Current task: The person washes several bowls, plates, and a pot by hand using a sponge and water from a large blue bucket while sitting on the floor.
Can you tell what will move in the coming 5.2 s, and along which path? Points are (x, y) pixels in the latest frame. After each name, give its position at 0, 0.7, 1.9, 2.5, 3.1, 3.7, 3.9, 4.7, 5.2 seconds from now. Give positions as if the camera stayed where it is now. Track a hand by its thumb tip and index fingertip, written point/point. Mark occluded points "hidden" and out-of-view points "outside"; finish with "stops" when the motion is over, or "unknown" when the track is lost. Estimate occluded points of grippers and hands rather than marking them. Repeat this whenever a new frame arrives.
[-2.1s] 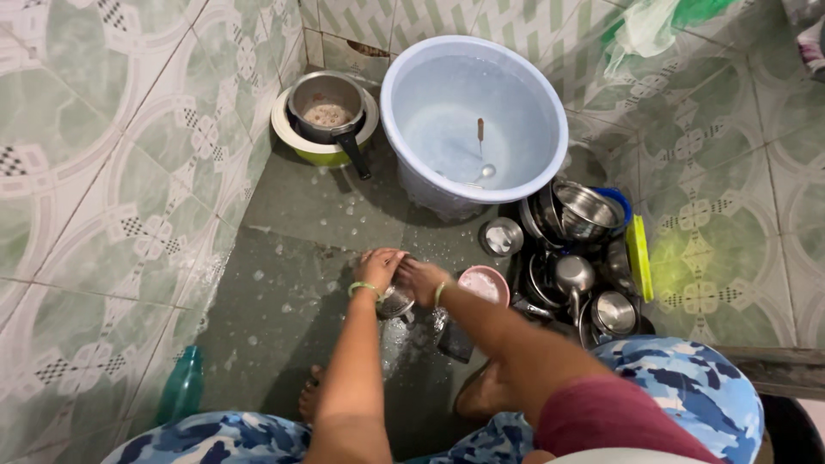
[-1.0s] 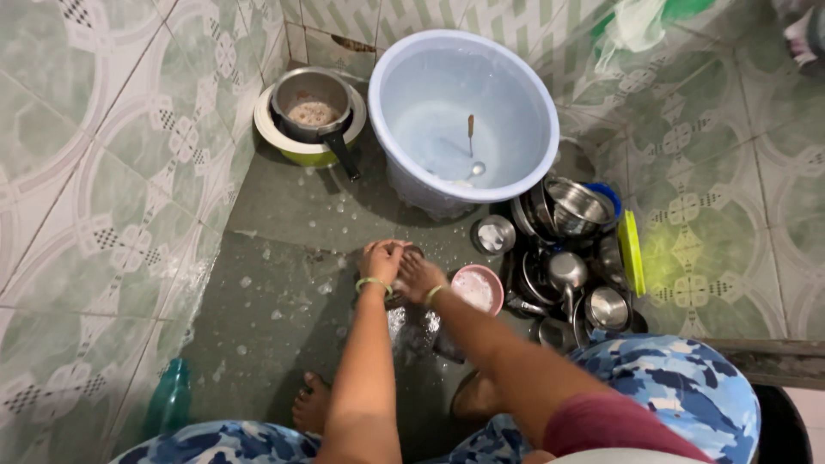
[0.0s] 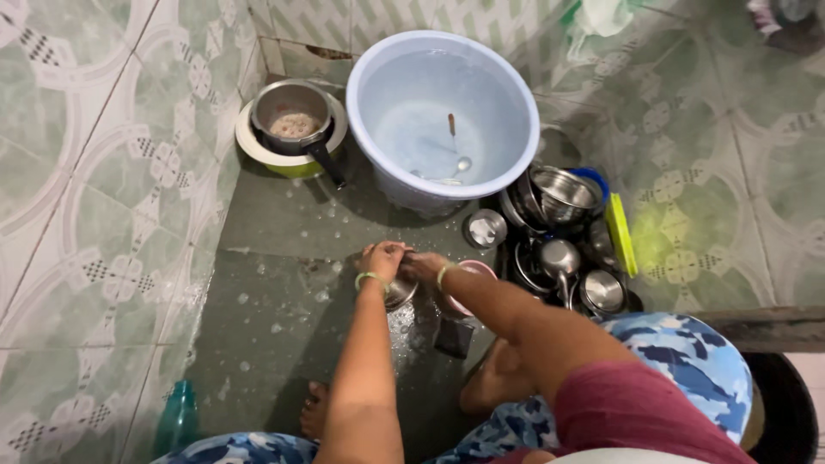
small steel saucepan: (398, 286) (390, 275) (399, 269) (389, 279) (397, 283) (372, 290) stops
pink sponge: hidden hidden hidden hidden hidden (411, 280) (435, 276) (405, 277) (427, 269)
left hand: (401, 247)/(400, 248) (371, 246)/(385, 241) (387, 257)/(405, 243) (384, 260)/(397, 248) (392, 265)/(404, 248) (344, 283)/(339, 266) (341, 295)/(336, 277) stops
right hand: (420, 291)/(397, 280) (373, 260)/(380, 249) (375, 297)/(375, 283) (383, 296)/(370, 286) (425, 289)/(396, 269) (410, 273)/(408, 267) (440, 259)/(437, 256) (402, 276)/(411, 277) (433, 256)/(427, 257)

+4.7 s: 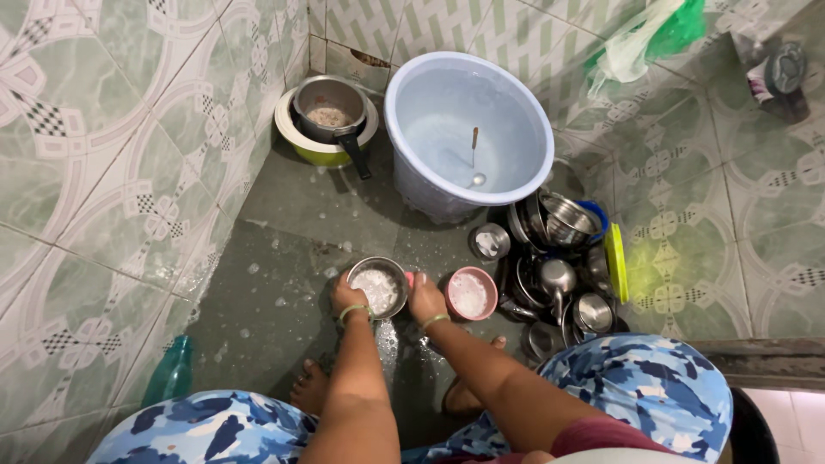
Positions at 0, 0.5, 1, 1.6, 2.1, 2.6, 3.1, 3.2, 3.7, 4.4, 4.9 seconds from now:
small steel saucepan: (376, 287) (375, 284) (377, 285) (376, 282) (374, 282) (376, 284) (375, 282) (374, 282) (367, 288) (435, 252) (487, 238)
pink sponge: (410, 280) (432, 275) (428, 264) (417, 269) (413, 263) (412, 264) (408, 266) (409, 263) (483, 286) (436, 289) (433, 290)
left hand: (350, 285)/(347, 266) (350, 288)/(345, 270) (351, 288)/(345, 270) (352, 289)/(344, 270) (350, 289)/(344, 271) (351, 288)/(343, 271) (351, 288)/(343, 271) (350, 289)/(342, 270) (344, 295)/(338, 293) (419, 270)/(414, 250) (470, 246)/(467, 245)
right hand: (408, 277)/(416, 280) (440, 261)/(433, 263) (415, 265)/(422, 266) (411, 265)/(413, 261) (401, 260)/(407, 265) (406, 269)/(412, 261) (402, 269)/(406, 267) (406, 256)/(402, 260) (473, 278)/(480, 278) (442, 286)/(442, 279) (432, 289)/(432, 290)

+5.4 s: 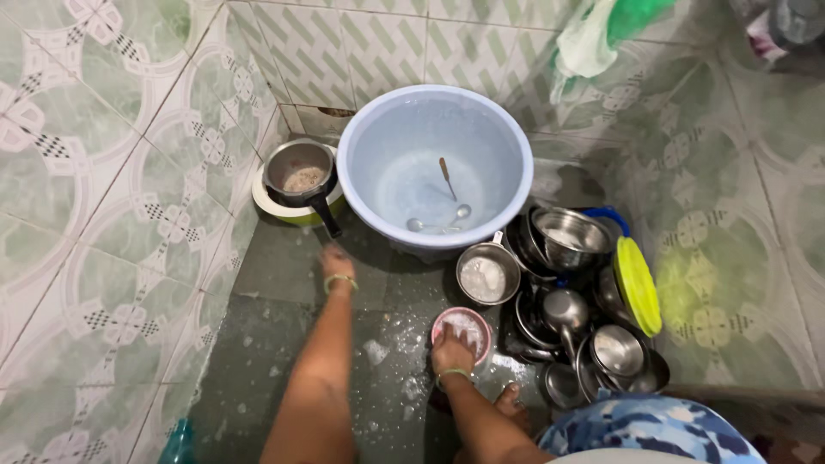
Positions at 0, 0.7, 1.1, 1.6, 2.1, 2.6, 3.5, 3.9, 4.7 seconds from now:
pink sponge: (438, 335) (437, 335) (434, 337) (436, 336) (434, 336) (434, 333) (435, 336) (446, 363) (448, 328)
pressure cooker pot with black handle: (300, 174) (304, 193) (311, 275) (311, 292) (265, 240) (275, 217) (275, 235) stops
lime green bowl with white rim: (297, 209) (294, 226) (315, 299) (328, 304) (328, 304) (328, 304) (349, 328) (376, 337) (374, 350)
left hand: (343, 245)/(331, 240) (322, 247)/(319, 226) (360, 302)/(332, 310) (308, 334)/(294, 334) (283, 292)/(265, 293) (286, 253)/(270, 253) (388, 362)/(378, 362) (359, 326)/(361, 327) (319, 342)/(334, 360)
right hand: (439, 334)/(445, 323) (441, 333)/(446, 324) (437, 336)/(442, 326) (438, 337)/(445, 327) (437, 335)/(444, 325) (438, 335)/(443, 327) (435, 335)/(438, 322) (449, 367)/(449, 350) (450, 320)/(447, 311)

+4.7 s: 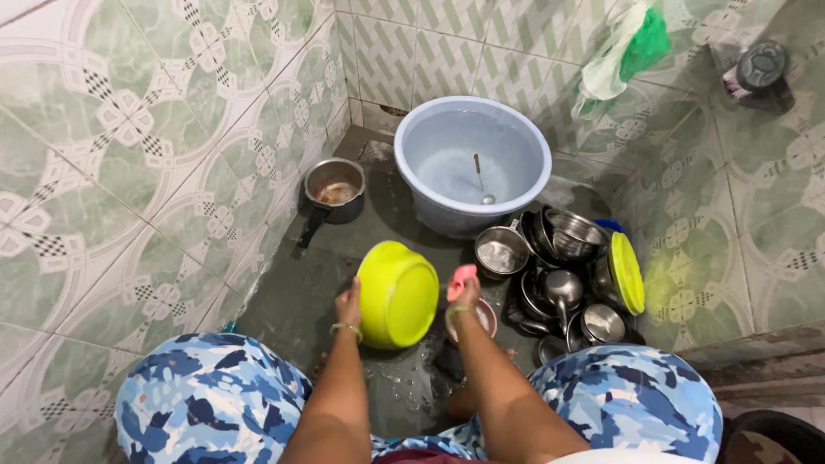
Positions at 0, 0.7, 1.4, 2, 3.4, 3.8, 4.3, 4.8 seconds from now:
pink sponge: (462, 280) (424, 265) (418, 258) (362, 266) (421, 240) (385, 257) (414, 259) (424, 243)
lime green bowl with white rim: (394, 295) (405, 314) (393, 313) (372, 324) (392, 300) (390, 305) (387, 310) (388, 294)
left hand: (355, 270)/(362, 292) (397, 273)/(390, 273) (385, 270)/(379, 266) (341, 264)/(339, 286) (365, 264)/(368, 282) (363, 264)/(364, 284) (353, 270)/(355, 293) (353, 267)/(360, 283)
right hand: (464, 273)/(463, 266) (423, 263)/(428, 252) (413, 257)/(411, 262) (366, 264)/(370, 275) (421, 236)/(415, 240) (382, 253)/(391, 262) (421, 248)/(412, 253) (422, 241)/(420, 236)

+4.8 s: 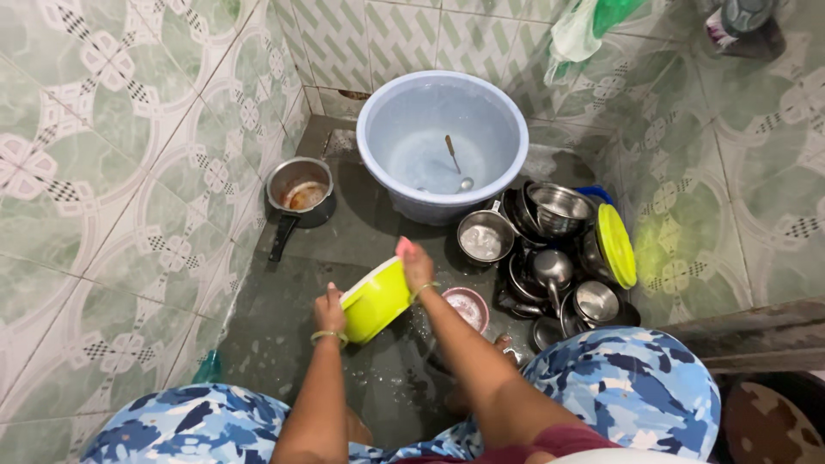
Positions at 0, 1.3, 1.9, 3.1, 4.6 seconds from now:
pink sponge: (404, 246) (409, 255) (378, 248) (387, 246) (386, 252)
left hand: (332, 282)/(344, 296) (364, 281)/(352, 291) (366, 254)/(367, 255) (349, 261)/(353, 260) (333, 274)/(340, 301)
right hand: (400, 244)/(398, 239) (410, 251)/(410, 244) (379, 248)/(382, 234) (388, 243)/(386, 250) (386, 259)/(393, 249)

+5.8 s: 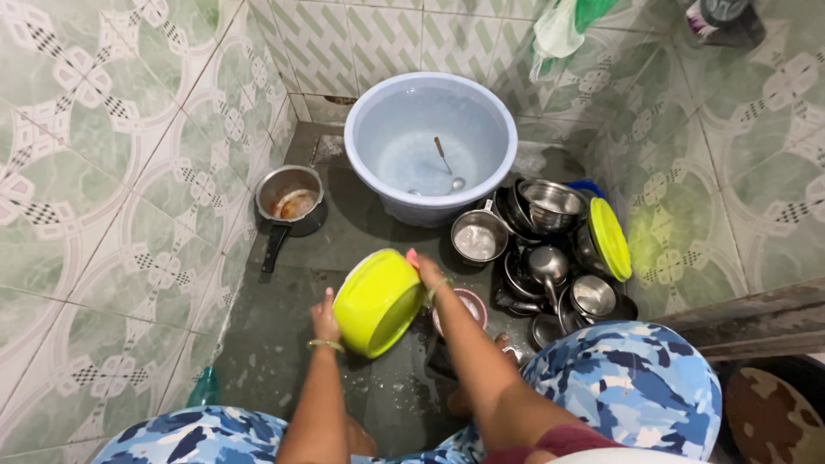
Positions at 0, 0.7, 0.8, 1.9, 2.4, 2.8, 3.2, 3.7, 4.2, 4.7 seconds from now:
pink sponge: (412, 258) (402, 267) (367, 259) (413, 294) (358, 272) (354, 269) (398, 251) (411, 263) (373, 265) (375, 261)
lime green bowl with white rim: (379, 303) (369, 313) (365, 316) (366, 320) (383, 305) (385, 303) (375, 310) (374, 313) (366, 306) (369, 302)
left hand: (331, 286)/(338, 310) (333, 272)/(326, 286) (332, 272)/(330, 288) (316, 285)/(324, 295) (341, 276)/(351, 296) (336, 280)/(344, 294) (336, 281)/(342, 296) (323, 293)/(330, 313) (348, 265)/(349, 281) (358, 264)/(353, 284)
right hand: (412, 249)/(400, 255) (399, 259)/(388, 272) (371, 265)/(370, 268) (409, 285)/(396, 293) (360, 273)/(364, 269) (359, 271)/(364, 275) (395, 244)/(397, 256) (405, 259)/(397, 262) (372, 273)/(383, 257) (373, 268)/(381, 249)

